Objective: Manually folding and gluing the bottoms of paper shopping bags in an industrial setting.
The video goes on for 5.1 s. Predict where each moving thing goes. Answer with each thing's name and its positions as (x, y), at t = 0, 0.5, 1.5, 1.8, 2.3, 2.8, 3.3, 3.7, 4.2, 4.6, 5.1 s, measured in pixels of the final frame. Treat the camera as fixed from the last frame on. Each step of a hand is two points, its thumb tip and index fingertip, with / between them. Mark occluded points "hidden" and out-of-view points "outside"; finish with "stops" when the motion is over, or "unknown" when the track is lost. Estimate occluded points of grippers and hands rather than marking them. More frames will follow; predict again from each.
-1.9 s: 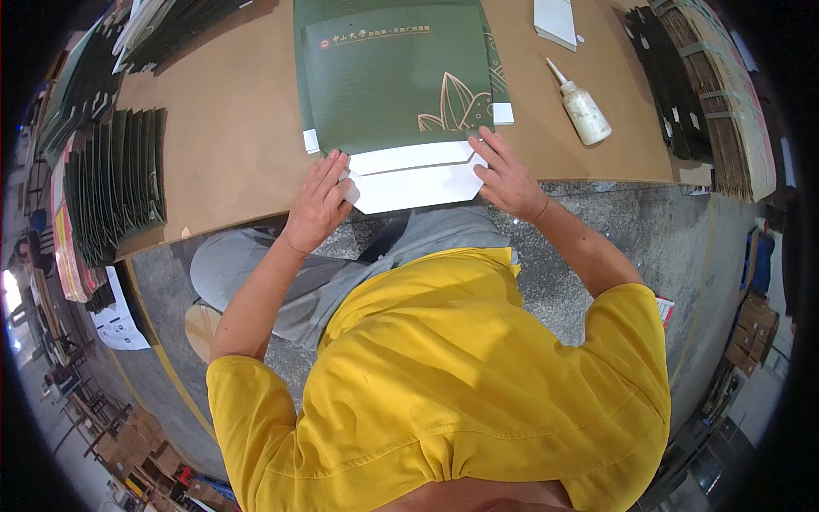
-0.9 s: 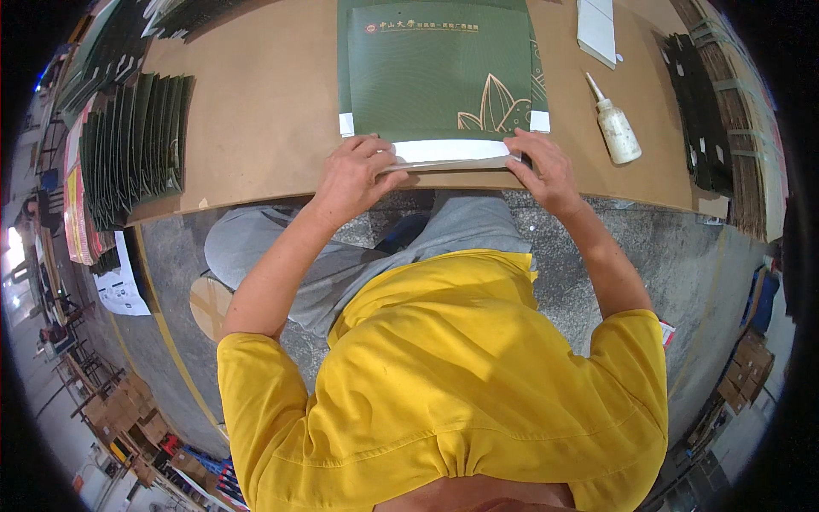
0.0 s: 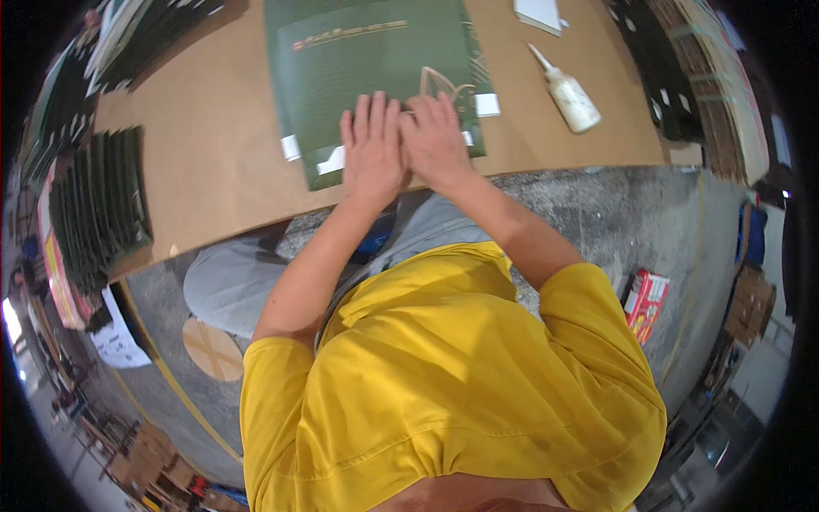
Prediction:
white glue bottle: (573, 101) (573, 101) (573, 101) (573, 101) (569, 102) (584, 108) (394, 154) (358, 157) (429, 131) (552, 156) (525, 149)
left hand: (401, 139)/(393, 101) (421, 140)/(402, 103) (360, 144)/(340, 103) (356, 139)/(336, 98) (353, 138)/(337, 103) (318, 151)/(315, 139) (325, 134)/(322, 128) (327, 135)/(326, 133) (327, 134)/(326, 131) (313, 137)/(310, 134) (314, 138)/(311, 133)
right hand: (408, 136)/(405, 117) (420, 129)/(417, 102) (412, 121)/(429, 78) (425, 114)/(433, 79) (555, 119)/(588, 96) (607, 125)/(586, 94) (416, 157)/(426, 105) (389, 160)/(375, 127) (445, 136)/(465, 93) (546, 161)/(577, 137) (525, 157)/(552, 132)

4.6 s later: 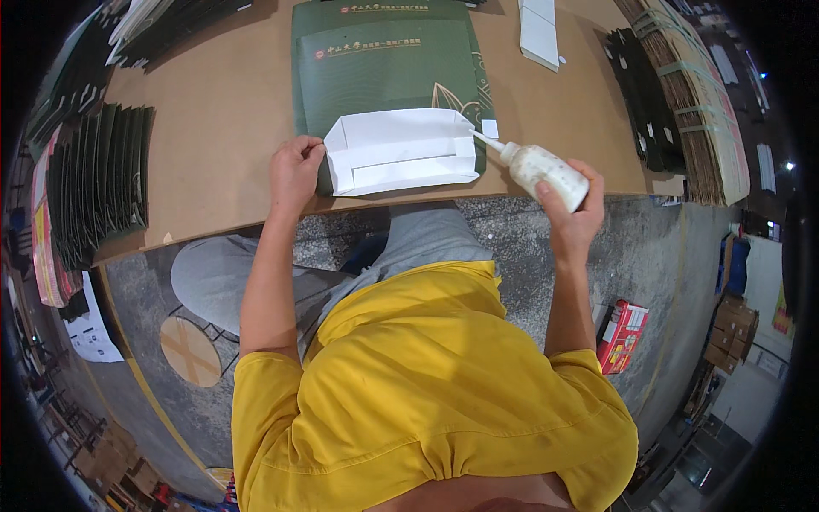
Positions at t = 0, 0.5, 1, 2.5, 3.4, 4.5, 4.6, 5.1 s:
white glue bottle: (546, 175) (522, 168) (522, 165) (427, 203) (509, 198) (531, 192) (528, 195) (590, 162)
left hand: (320, 145)/(317, 142) (320, 146)/(318, 142) (333, 193)/(335, 163) (333, 196)/(336, 160) (324, 198)/(327, 161) (324, 198)/(325, 162) (324, 198)/(325, 162) (312, 179)/(312, 151)
right hand: (539, 182)/(568, 161) (520, 177)/(546, 156) (544, 169)/(539, 142) (438, 213)/(435, 178) (510, 210)/(519, 178) (533, 202)/(545, 175) (531, 205)/(542, 177) (607, 174)/(576, 154)

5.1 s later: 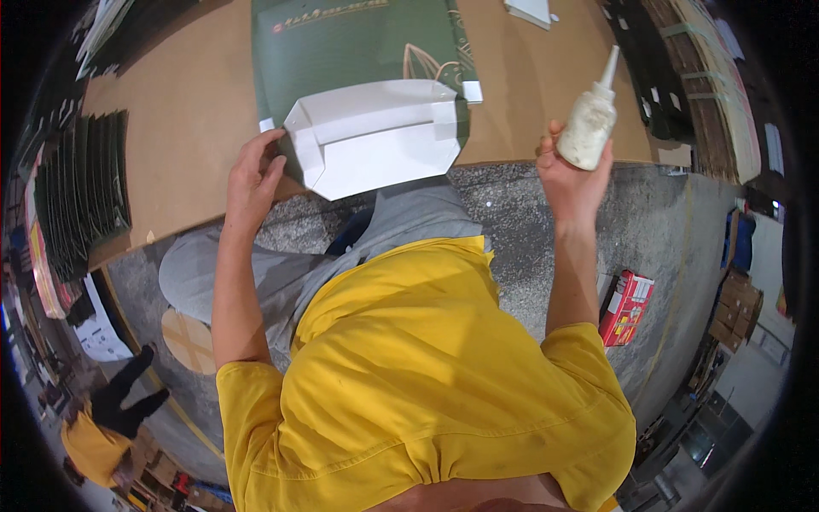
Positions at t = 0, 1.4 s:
white glue bottle: (587, 127) (570, 140)
right hand: (607, 141)/(572, 119) (584, 149)/(586, 124)

